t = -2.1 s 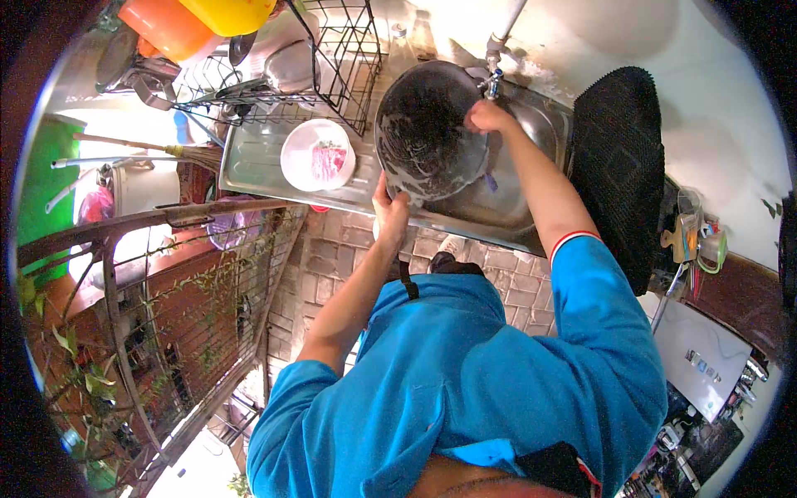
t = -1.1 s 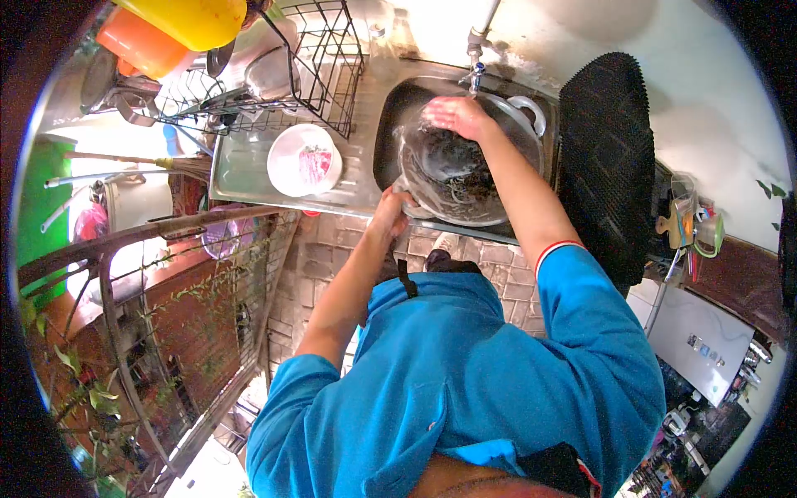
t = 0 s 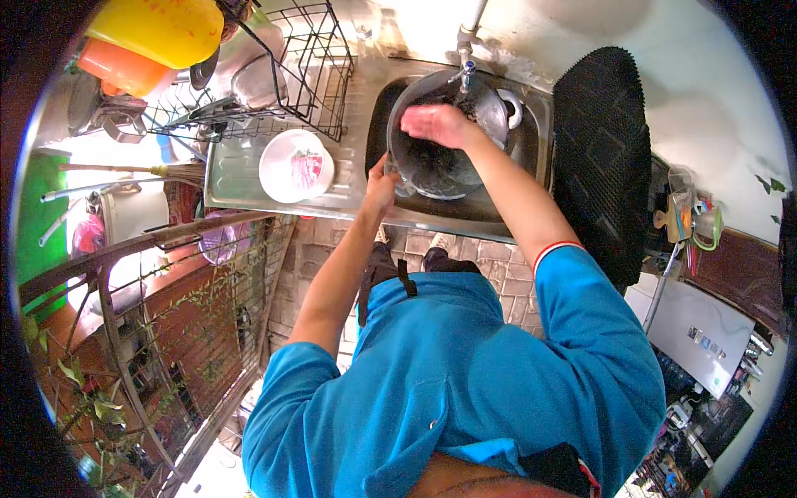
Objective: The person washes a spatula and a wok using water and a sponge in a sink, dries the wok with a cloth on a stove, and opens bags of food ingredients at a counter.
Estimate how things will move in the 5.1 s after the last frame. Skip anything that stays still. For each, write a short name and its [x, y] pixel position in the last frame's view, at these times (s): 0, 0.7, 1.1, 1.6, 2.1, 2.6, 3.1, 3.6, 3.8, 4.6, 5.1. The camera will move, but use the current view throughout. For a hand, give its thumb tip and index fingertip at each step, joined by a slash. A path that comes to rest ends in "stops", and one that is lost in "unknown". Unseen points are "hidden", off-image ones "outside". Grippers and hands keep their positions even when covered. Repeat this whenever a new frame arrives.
metal wok with two handles: [448, 133] [438, 122] [432, 121] [433, 126] [430, 139] [422, 146] [396, 150] [411, 135] [438, 136] [488, 142] [533, 146]
left hand: [401, 176]/[400, 150] [395, 174]/[389, 145] [389, 176]/[383, 148] [389, 176]/[382, 151] [393, 190]/[388, 162] [389, 198]/[382, 171] [375, 205]/[365, 176] [374, 200]/[369, 173] [380, 181]/[380, 162] [418, 140]/[422, 136] [466, 92]/[474, 103]
right hand: [422, 110]/[409, 115] [424, 129]/[411, 134] [434, 95]/[423, 95] [451, 96]/[447, 91] [440, 78]/[439, 92] [430, 95]/[438, 100] [453, 95]/[458, 99] [467, 137]/[470, 130] [487, 149]/[494, 142] [491, 207]/[505, 197] [507, 218]/[528, 214]

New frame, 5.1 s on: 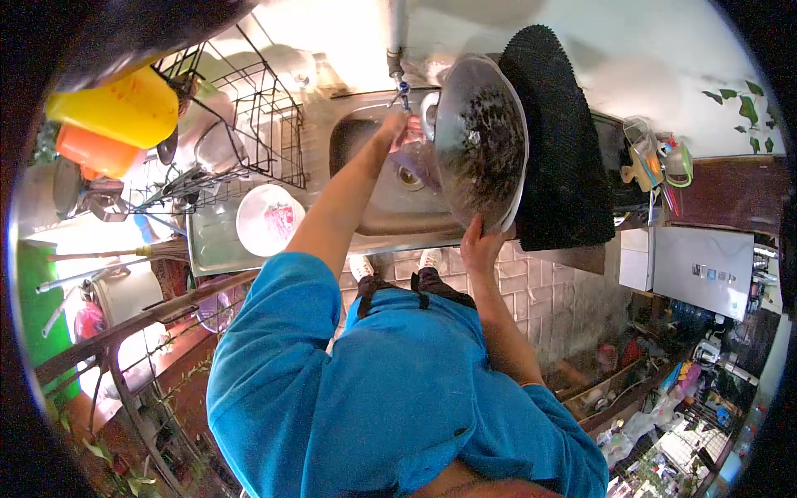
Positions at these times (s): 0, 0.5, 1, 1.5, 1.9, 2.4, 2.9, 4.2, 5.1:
metal wok with two handles: [481, 143] [498, 140] [488, 141] [487, 151] [482, 155] [483, 164] [485, 166] [467, 161] [410, 163]
left hand: [409, 112]/[419, 120] [424, 111]/[420, 119] [400, 108]/[413, 110] [357, 205]/[357, 214] [410, 204]/[415, 197] [397, 110]/[407, 114] [381, 241]/[382, 213] [403, 139]/[407, 134] [366, 189]/[363, 170]
right hand: [475, 217]/[494, 208] [489, 210]/[515, 196] [479, 210]/[490, 202] [481, 222]/[491, 210] [477, 226]/[500, 216] [472, 236]/[489, 226] [477, 235]/[492, 226] [465, 227]/[491, 214] [436, 209]/[434, 201]

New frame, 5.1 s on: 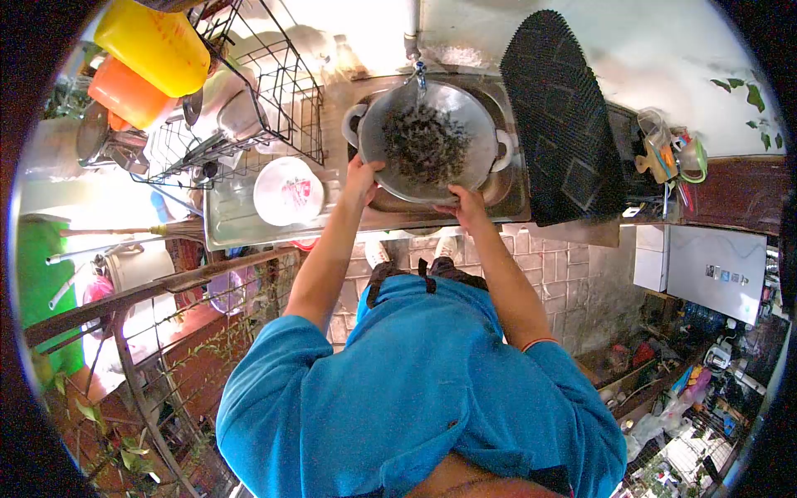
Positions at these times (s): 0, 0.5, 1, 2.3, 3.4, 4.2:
metal wok with two handles: [427, 141] [420, 155] [416, 153] [422, 165] [426, 133] [413, 123]
left hand: [383, 164]/[381, 146] [370, 173]/[370, 164] [358, 145]/[371, 154] [365, 188]/[378, 182] [369, 146]/[370, 138] [362, 142]/[354, 134]
right hand: [451, 186]/[450, 179] [471, 181]/[496, 169] [468, 149]/[470, 148] [487, 136]/[482, 136] [488, 140]/[491, 140] [466, 123]/[476, 123]

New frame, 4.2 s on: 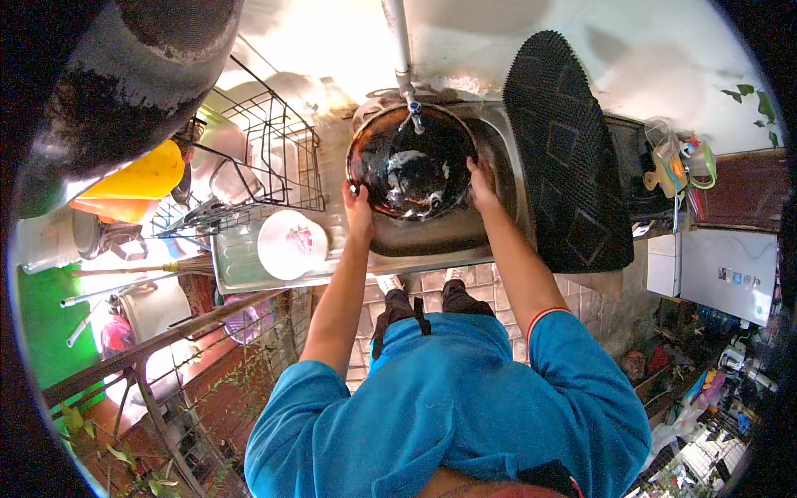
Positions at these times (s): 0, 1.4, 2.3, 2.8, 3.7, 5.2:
metal wok with two handles: [412, 162] [457, 168] [423, 174] [438, 174] [499, 151] [488, 130]
left hand: [361, 186]/[352, 177] [399, 154]/[400, 149] [369, 174]/[363, 172] [381, 166]/[381, 166] [415, 138]/[423, 133] [421, 165]/[450, 153]
right hand: [467, 157]/[478, 154] [487, 210]/[506, 200] [475, 201]/[487, 184] [482, 205]/[492, 193] [505, 234]/[511, 221] [505, 243]/[515, 222]

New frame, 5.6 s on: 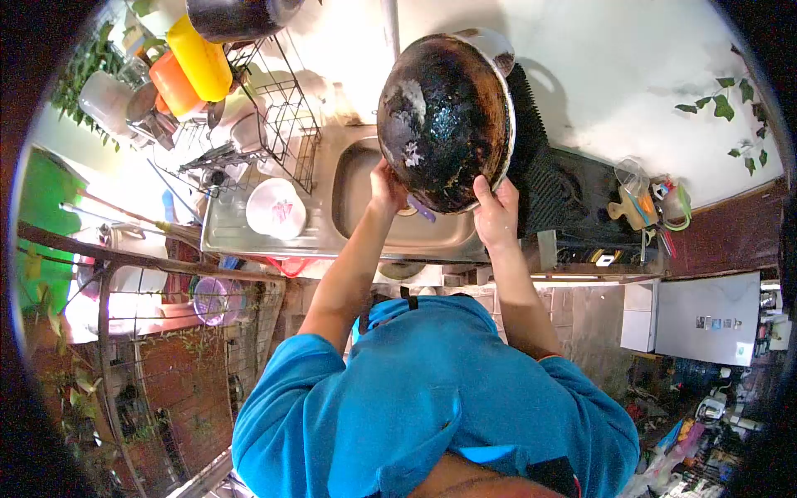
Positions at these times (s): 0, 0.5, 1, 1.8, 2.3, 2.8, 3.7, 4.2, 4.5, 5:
metal wok with two handles: [446, 122] [449, 84] [445, 118] [452, 84] [423, 134] [430, 99] [382, 173] [385, 194] [363, 173] [374, 164]
left hand: [390, 153]/[409, 147] [371, 176]/[402, 173] [385, 167]/[404, 162] [358, 175]/[384, 177] [364, 182]/[377, 175] [354, 182]/[385, 179] [312, 176]/[350, 177] [324, 220]/[329, 218] [324, 227]/[324, 209] [325, 208]/[322, 171]
right hand: [476, 178]/[475, 161] [500, 144]/[500, 126] [491, 167]/[492, 151] [528, 128]/[526, 105] [479, 170]/[479, 153] [510, 146]/[509, 124] [432, 223]/[434, 219] [439, 245]/[430, 236] [429, 243]/[427, 222] [453, 290]/[458, 276]

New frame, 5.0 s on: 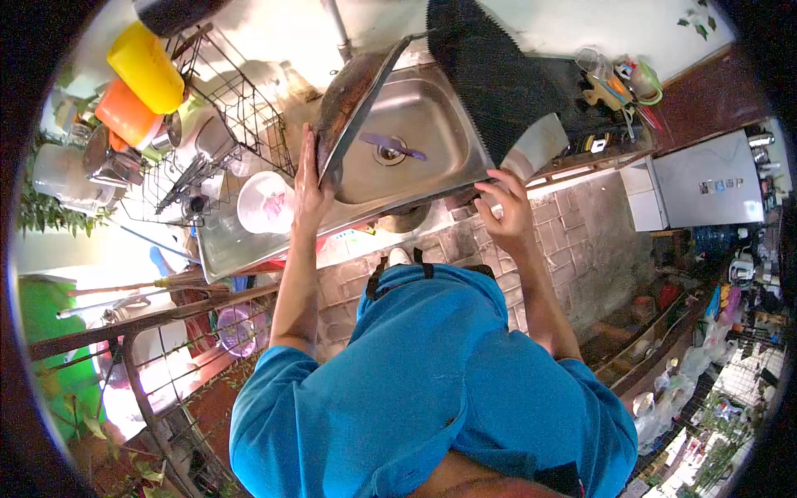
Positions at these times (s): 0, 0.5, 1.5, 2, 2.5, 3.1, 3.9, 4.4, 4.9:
metal wok with two handles: [357, 108] [384, 148] [680, 280] [701, 277] [720, 261] [724, 259] [722, 243] [720, 231] [724, 218]
green and gray cloth: hidden hidden [700, 334] [700, 334] [702, 329] [701, 328] [727, 297] [725, 280] [736, 263]
left hand: [322, 170]/[308, 133] [366, 255]/[337, 227] [669, 272]/[670, 257] [697, 259]/[698, 253] [718, 250]/[717, 246] [721, 244]/[721, 242] [718, 227]/[716, 226] [715, 216]/[714, 215] [717, 205]/[717, 204]
right hand: [482, 200]/[482, 185] [566, 274]/[569, 263] [674, 324]/[673, 320] [693, 326]/[693, 329] [698, 336]/[703, 333] [696, 333]/[699, 334] [730, 296]/[724, 300] [730, 292]/[727, 288] [737, 266]/[736, 261]

